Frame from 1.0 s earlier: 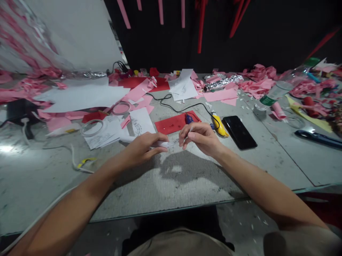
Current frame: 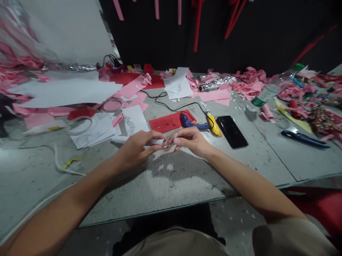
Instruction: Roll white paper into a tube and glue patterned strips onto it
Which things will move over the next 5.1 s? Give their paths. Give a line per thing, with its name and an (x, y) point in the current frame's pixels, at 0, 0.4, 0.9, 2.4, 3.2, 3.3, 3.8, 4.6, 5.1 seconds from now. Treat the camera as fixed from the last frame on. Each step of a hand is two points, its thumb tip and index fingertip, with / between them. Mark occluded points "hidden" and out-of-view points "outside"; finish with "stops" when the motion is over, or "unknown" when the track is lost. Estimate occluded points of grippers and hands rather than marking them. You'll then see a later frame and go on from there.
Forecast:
white paper tube: (139, 141) (138, 141) (140, 143) (135, 143) (130, 140) (128, 140) (134, 140) (136, 145) (134, 146)
right hand: (172, 142)/(167, 144) (172, 139)/(167, 143) (170, 141)/(172, 144) (170, 145)/(165, 146) (166, 149)/(166, 145) (166, 149)/(167, 145) (166, 147)/(168, 140) (169, 147)/(170, 142) (166, 149)/(166, 138)

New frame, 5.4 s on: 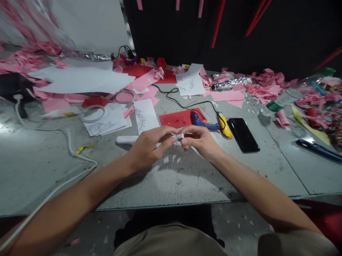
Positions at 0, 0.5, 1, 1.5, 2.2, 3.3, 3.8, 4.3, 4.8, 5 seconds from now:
white paper tube: (148, 139) (150, 145) (148, 141) (148, 142) (147, 141) (150, 140) (149, 141) (145, 139) (138, 139) (138, 139)
patterned white paper strip: (180, 137) (180, 149) (181, 139) (181, 138) (180, 139) (183, 142) (184, 141) (179, 141) (178, 131) (176, 129)
left hand: (176, 140)/(179, 136) (178, 144)/(177, 148) (175, 142)/(178, 139) (176, 144)/(181, 138) (175, 143)/(183, 135) (175, 145)/(181, 147) (175, 146)/(181, 145) (175, 145)/(180, 137) (174, 137)/(172, 130) (172, 132)/(169, 126)
right hand: (180, 143)/(180, 137) (182, 156)/(181, 149) (183, 146)/(182, 141) (181, 146)/(181, 144) (180, 142)/(181, 139) (184, 141)/(177, 141) (186, 140)/(177, 136) (180, 140)/(179, 139) (184, 131)/(184, 129) (181, 137)/(181, 131)

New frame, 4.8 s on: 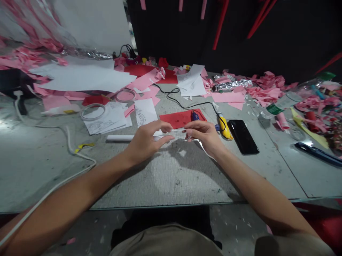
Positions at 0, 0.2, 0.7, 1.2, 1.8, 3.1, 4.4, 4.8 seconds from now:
patterned white paper strip: (178, 131) (177, 129) (179, 130) (177, 139) (180, 136) (168, 129) (166, 123) (167, 122)
blue hot glue gun: (197, 118) (197, 118) (197, 118) (197, 118) (197, 118) (198, 124) (194, 136) (194, 137)
left hand: (174, 137)/(172, 130) (172, 132)/(169, 125) (175, 142)/(178, 142) (173, 134)/(173, 129) (175, 139)/(177, 140) (170, 133)/(171, 132) (166, 126)/(169, 135) (166, 127)/(168, 136)
right hand: (184, 132)/(184, 130) (181, 137)/(181, 131) (181, 134)/(179, 127) (178, 147)/(178, 139) (187, 133)/(181, 137) (211, 130)/(202, 121) (190, 138)/(197, 143) (190, 140)/(200, 145)

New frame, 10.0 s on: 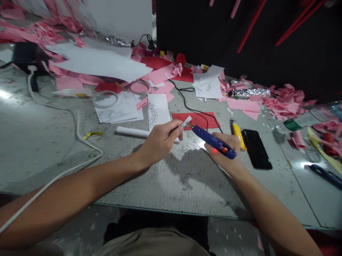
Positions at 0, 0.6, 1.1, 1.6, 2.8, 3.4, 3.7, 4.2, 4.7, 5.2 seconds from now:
white paper tube: (148, 134) (148, 134) (148, 134) (148, 134) (143, 132) (160, 127) (161, 128) (164, 131) stops
patterned white paper strip: (184, 123) (183, 122) (179, 118) (182, 121) (199, 129) (200, 140) (198, 142) (197, 143) (197, 146) (197, 147)
blue hot glue gun: (214, 142) (216, 137) (213, 130) (211, 128) (217, 130) stops
left hand: (182, 128)/(183, 138) (182, 127)/(182, 137) (181, 123)/(182, 127) (185, 127)/(180, 127) (174, 143)/(173, 135) (184, 140)/(183, 132) (185, 142)/(185, 136) (189, 146)/(194, 139) (188, 146)/(195, 142) (188, 146)/(195, 142)
right hand: (207, 143)/(218, 152) (211, 140)/(220, 148) (210, 136)/(215, 138) (209, 136)/(211, 124) (203, 133)/(202, 132) (205, 144)/(200, 143) (201, 145)/(197, 146) (198, 146)/(194, 144) (195, 150)/(190, 144) (194, 152)/(186, 145)

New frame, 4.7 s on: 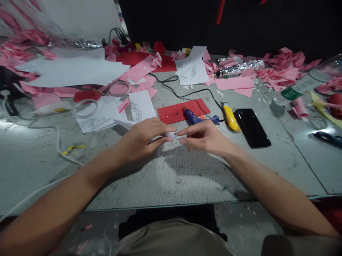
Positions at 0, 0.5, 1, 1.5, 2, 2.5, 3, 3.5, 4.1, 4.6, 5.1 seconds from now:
white paper tube: (145, 129) (144, 129) (144, 129) (144, 127) (140, 126) (141, 127) (140, 132) (141, 130) (141, 132) (137, 130) (138, 130)
patterned white paper strip: (181, 138) (181, 139) (179, 142) (179, 142) (183, 135) (185, 136) (187, 135) (187, 131) (184, 133) (180, 129) (177, 133)
left hand: (172, 140)/(179, 134) (171, 139)/(179, 134) (172, 141)/(174, 139) (171, 140)/(174, 137) (170, 135)/(173, 129) (170, 135)/(174, 128) (169, 135)/(173, 129) (170, 133)/(172, 128) (172, 137)/(173, 132) (170, 134)/(173, 128) (170, 134)/(173, 129)
right hand: (178, 142)/(174, 138) (176, 145)/(170, 139) (176, 152)/(170, 144) (177, 149)/(170, 146) (179, 146)/(170, 135) (181, 146)/(171, 134) (179, 153)/(169, 133) (180, 142)/(171, 131) (186, 129)/(183, 129) (182, 129)/(180, 124) (180, 134)/(175, 135)

